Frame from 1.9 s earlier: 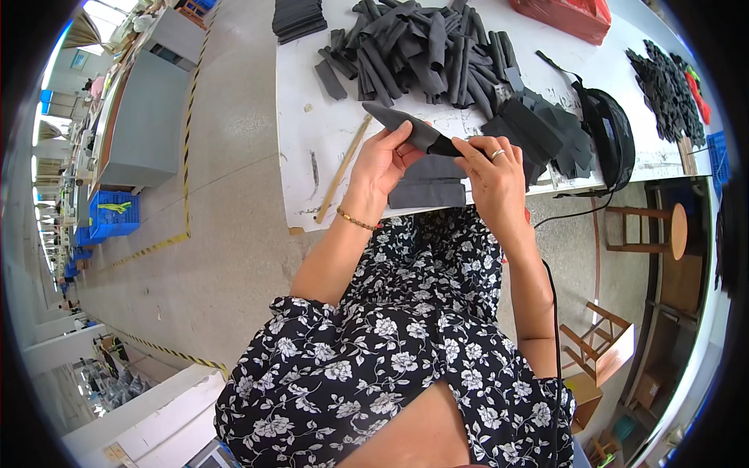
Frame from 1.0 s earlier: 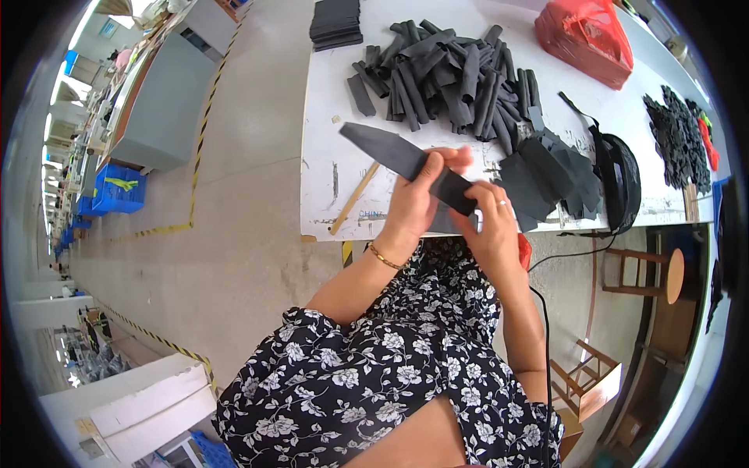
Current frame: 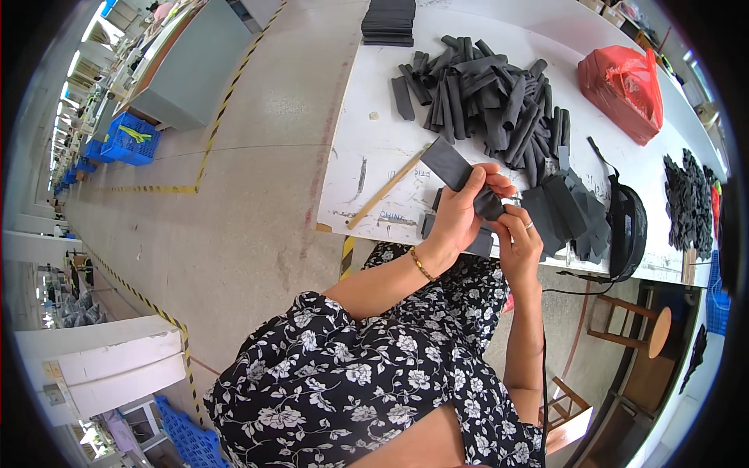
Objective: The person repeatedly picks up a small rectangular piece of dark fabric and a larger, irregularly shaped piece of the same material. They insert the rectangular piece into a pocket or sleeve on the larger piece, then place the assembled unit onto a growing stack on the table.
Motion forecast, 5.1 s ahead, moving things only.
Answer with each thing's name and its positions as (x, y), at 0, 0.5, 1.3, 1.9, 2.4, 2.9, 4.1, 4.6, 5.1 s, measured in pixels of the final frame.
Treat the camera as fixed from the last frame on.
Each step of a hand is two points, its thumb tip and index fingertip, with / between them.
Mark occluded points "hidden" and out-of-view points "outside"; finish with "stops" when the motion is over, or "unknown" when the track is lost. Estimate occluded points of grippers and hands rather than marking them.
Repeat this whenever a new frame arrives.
dark gray fabric sleeve: (462, 178) (457, 172) (467, 213) (473, 210) (473, 210) (473, 210) (473, 210) (473, 210) hidden
dark gray fabric sleeve: (403, 97) (403, 97) (403, 97) (403, 97) (418, 107) (420, 95) (440, 167) (447, 173) (444, 174)
flat black rectangular insert: hidden hidden hidden (529, 225) (526, 228) (544, 228) (488, 210) stops
left hand: (477, 168)/(494, 169) (461, 157)/(487, 153) (437, 185)/(441, 180) (389, 87)/(381, 91) (409, 97)/(406, 102) (417, 109)/(419, 105) (446, 164)/(446, 157) (456, 174)/(456, 167) (471, 194)/(471, 165)
right hand: (494, 223)/(501, 219) (510, 211)/(511, 206) (501, 226)/(502, 226) (532, 236)/(537, 230) (526, 251)/(527, 243) (548, 235)/(561, 220) (493, 227)/(492, 204) (496, 222)/(493, 200) (479, 221)/(493, 191)

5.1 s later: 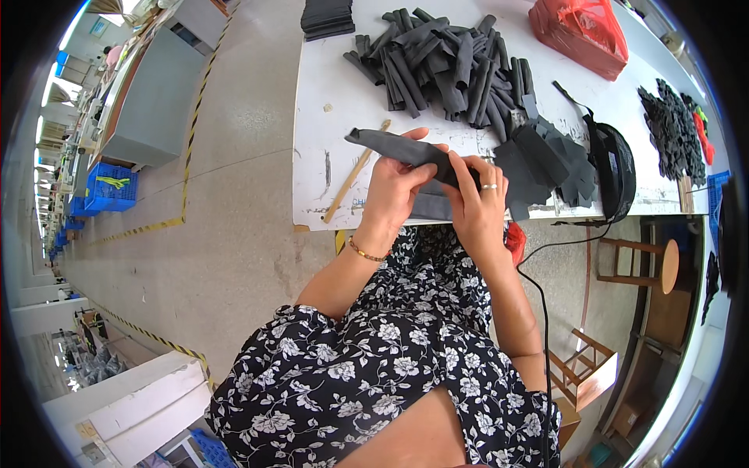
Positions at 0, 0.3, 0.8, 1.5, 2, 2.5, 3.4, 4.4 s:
dark gray fabric sleeve: (396, 149) (378, 148) (401, 153) (406, 156) (407, 157) (408, 155) (422, 176) (442, 169)
flat black rectangular insert: (454, 173) (445, 187) hidden hidden hidden hidden hidden hidden
left hand: (432, 162)/(427, 134) (422, 147)/(442, 142) (437, 149)/(458, 151) (421, 142)/(443, 138) (422, 141)/(444, 138) (416, 138)/(443, 132) (376, 152)/(381, 145) (435, 177)/(439, 181)
right hand: (448, 188)/(453, 154) (447, 209)/(456, 185) (451, 193)/(455, 184) (460, 188)/(462, 185) (459, 189)/(461, 185) (451, 190)/(458, 180) (464, 188)/(469, 183) (464, 194)/(458, 192)

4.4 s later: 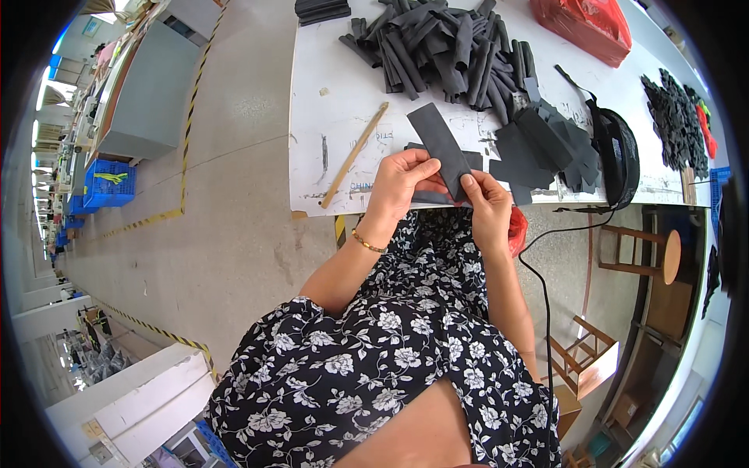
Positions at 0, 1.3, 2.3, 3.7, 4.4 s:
dark gray fabric sleeve: (442, 150) (439, 192) stops
dark gray fabric sleeve: hidden (353, 78) (416, 114) (432, 125) (420, 123)
flat black rectangular insert: hidden (507, 187) (475, 160) (500, 172) (499, 178)
left hand: (435, 158)/(440, 162) (351, 81)/(350, 81) (420, 110)/(428, 108) (435, 147)/(451, 109) (434, 129)/(430, 118)
right hand: (466, 176)/(459, 174) (507, 198)/(510, 179) (474, 173)/(485, 145) (481, 151)/(478, 152) (484, 159)/(477, 159)

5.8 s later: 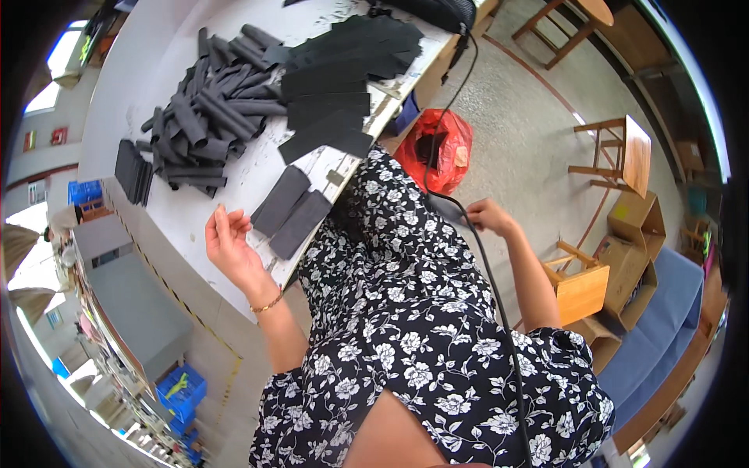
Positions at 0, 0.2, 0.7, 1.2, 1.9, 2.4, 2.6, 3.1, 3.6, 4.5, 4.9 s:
dark gray fabric sleeve: (449, 211) (486, 176) (433, 49) (372, 5) stops
flat black rectangular insert: (309, 139) (309, 139) (309, 139) (309, 139) (310, 141) (289, 122) (270, 169) (272, 193) (259, 184) (250, 193) (248, 187)
dark gray fabric sleeve: hidden hidden hidden hidden (225, 103) (201, 184) (209, 203) (221, 207) (224, 203) (228, 203) (221, 208)
left hand: (220, 209)/(224, 206) (232, 199)/(238, 193) unknown
right hand: (463, 215)/(465, 220) (489, 187)/(487, 188) (454, 71)/(444, 65) (412, 18)/(421, 4) (329, 139)/(319, 127) (299, 119)/(299, 103) (284, 188)/(289, 166) (291, 202)/(268, 177) (278, 194)/(257, 167) (277, 184)/(257, 178) (269, 186)/(242, 176)

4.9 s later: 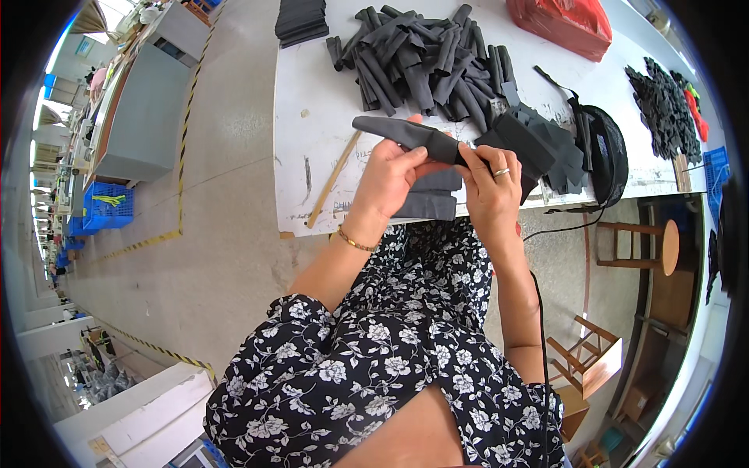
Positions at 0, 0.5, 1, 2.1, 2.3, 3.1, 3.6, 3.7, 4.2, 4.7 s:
flat black rectangular insert: (460, 156) (444, 166) hidden hidden hidden hidden hidden hidden hidden hidden
dark gray fabric sleeve: (406, 136) (371, 133) (380, 138) (383, 147) (383, 147) (392, 151) (403, 153) (406, 159) (417, 206) (417, 206)
dark gray fabric sleeve: hidden hidden hidden hidden hidden hidden hidden hidden (368, 82) (369, 101)
left hand: (422, 145)/(424, 119) (423, 134)/(443, 131) (416, 134)/(435, 131) (390, 127)/(412, 124) (383, 127)/(408, 123) (357, 134)/(362, 128) (353, 127)/(369, 124) (364, 136)/(376, 136) (370, 92)/(367, 97) (373, 106)/(374, 107)
right hand: (463, 170)/(467, 145) (451, 189)/(455, 169) (437, 177)/(438, 162) (441, 177)/(445, 174) (436, 175)/(443, 171) (449, 165)/(452, 159) (456, 153)/(456, 156) (456, 160)/(456, 165) (490, 167)/(502, 163) (501, 167)/(502, 165)

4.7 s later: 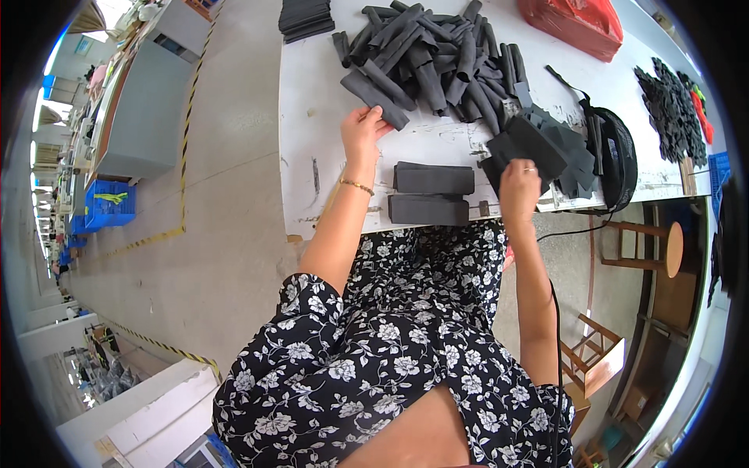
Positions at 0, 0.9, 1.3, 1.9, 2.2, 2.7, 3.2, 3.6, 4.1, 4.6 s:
dark gray fabric sleeve: (374, 99) (375, 120) (391, 132) (405, 138) (406, 139) (362, 130) (382, 133) (398, 134) (401, 140) (401, 140)
flat black rectangular insert: (496, 175) (452, 187) (460, 183) (455, 161) (460, 160) (444, 176) hidden hidden hidden hidden
left hand: (379, 105)/(380, 106) (370, 114)/(387, 110) (395, 133)/(400, 121) (406, 140)/(417, 127) (412, 146)/(418, 122) (423, 134)/(439, 129) (429, 139)/(449, 137) (402, 117)/(424, 110) (414, 125)/(435, 119) (416, 124)/(436, 117)
right hand: (510, 168)/(512, 166) (445, 204)/(460, 198) (452, 199)/(462, 164) (463, 176)/(463, 156) (466, 175)/(467, 152) (452, 191)/(461, 165) (438, 184)/(445, 169) (454, 175)/(459, 170) (455, 169)/(457, 165) (452, 166)/(456, 162)

